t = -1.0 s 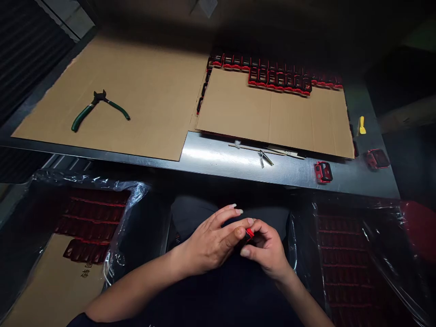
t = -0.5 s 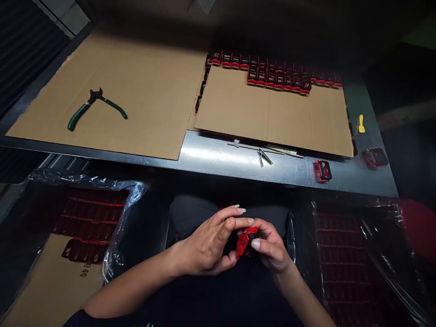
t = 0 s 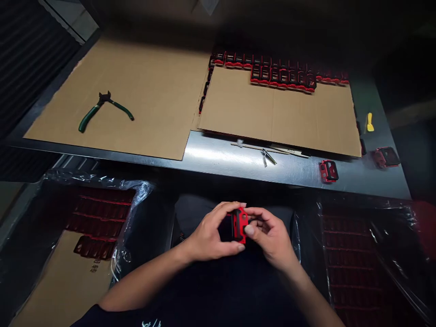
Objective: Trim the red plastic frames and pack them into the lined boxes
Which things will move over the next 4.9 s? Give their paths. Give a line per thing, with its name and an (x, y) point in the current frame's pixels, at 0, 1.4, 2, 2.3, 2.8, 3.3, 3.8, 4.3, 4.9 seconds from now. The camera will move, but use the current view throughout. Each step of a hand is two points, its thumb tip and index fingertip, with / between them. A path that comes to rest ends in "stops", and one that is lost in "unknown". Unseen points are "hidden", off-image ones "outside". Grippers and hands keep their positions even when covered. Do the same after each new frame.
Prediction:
red and black plastic frame: (238, 226) (239, 230) (240, 240) (238, 242) (242, 247) (241, 247) (240, 245) (238, 244) (237, 239)
metal nail clipper: (268, 157) (235, 255) (246, 251) (251, 253) (253, 253) (252, 253) (250, 252) (248, 251) (270, 165)
left hand: (245, 246)/(243, 206) (239, 217)/(237, 239) (234, 251)/(248, 224) (238, 263)/(246, 221) (244, 277)/(251, 224) (243, 281)/(249, 224) (242, 282)/(249, 224) (242, 273)/(244, 227) (239, 260)/(241, 220)
right hand: (244, 226)/(244, 214) (237, 267)/(234, 237) (253, 250)/(242, 250) (257, 267)/(259, 260) (252, 267)/(248, 264) (252, 265)/(248, 264) (249, 263)/(245, 262) (253, 257)/(256, 267) (269, 168)/(274, 169)

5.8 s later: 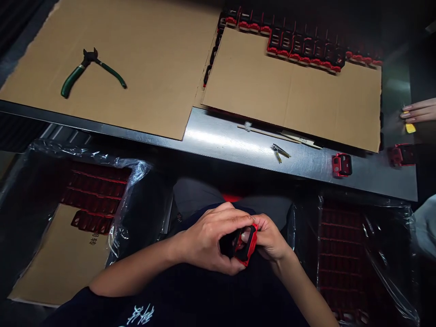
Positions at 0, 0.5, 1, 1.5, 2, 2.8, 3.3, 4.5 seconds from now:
red and black plastic frame: (245, 244) (245, 246) (245, 249) (245, 249) (245, 248) (240, 243) (229, 233) (226, 225)
left hand: (243, 257)/(266, 223) (244, 259)/(265, 224) (245, 262)/(266, 225) (244, 262)/(262, 227) (244, 260)/(261, 226) (240, 258)/(254, 222) (236, 259)/(229, 217) (230, 254)/(226, 204)
right hand: (239, 238)/(238, 237) (237, 242)/(239, 238) (240, 243)/(240, 242) (238, 244)/(239, 241) (239, 246)/(241, 241) (238, 241)/(237, 233) (241, 222)/(233, 218) (230, 229)/(227, 221)

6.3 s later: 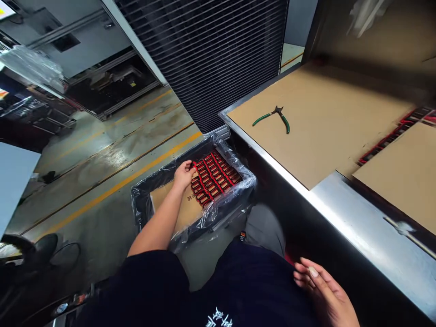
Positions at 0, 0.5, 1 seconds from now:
right hand: (311, 269)/(301, 261) (312, 265)/(306, 261) (310, 272)/(306, 271)

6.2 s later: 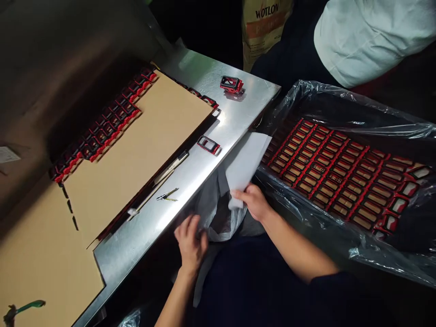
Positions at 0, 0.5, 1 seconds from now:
white foam sheet: (244, 168) (238, 199) (239, 219)
left hand: (204, 228)/(202, 221) (222, 221)/(234, 227) (219, 262)/(227, 241)
right hand: (230, 188)/(230, 189) (224, 242)/(228, 243) (213, 266)/(223, 266)

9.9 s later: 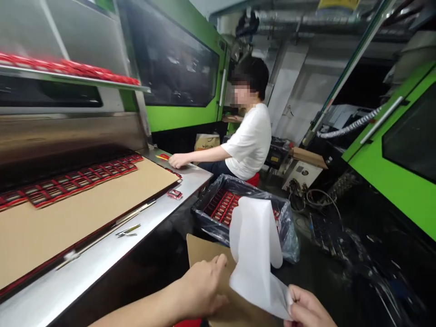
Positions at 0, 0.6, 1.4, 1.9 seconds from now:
white foam sheet: (255, 250) (254, 294) outside outside
brown cardboard sheet with printed characters: (221, 282) (231, 317) outside outside
left hand: (222, 298)/(224, 268) (230, 232)/(236, 233) (226, 256)/(228, 263) (231, 273)/(239, 276)
right hand: (288, 312)/(295, 313) outside outside outside

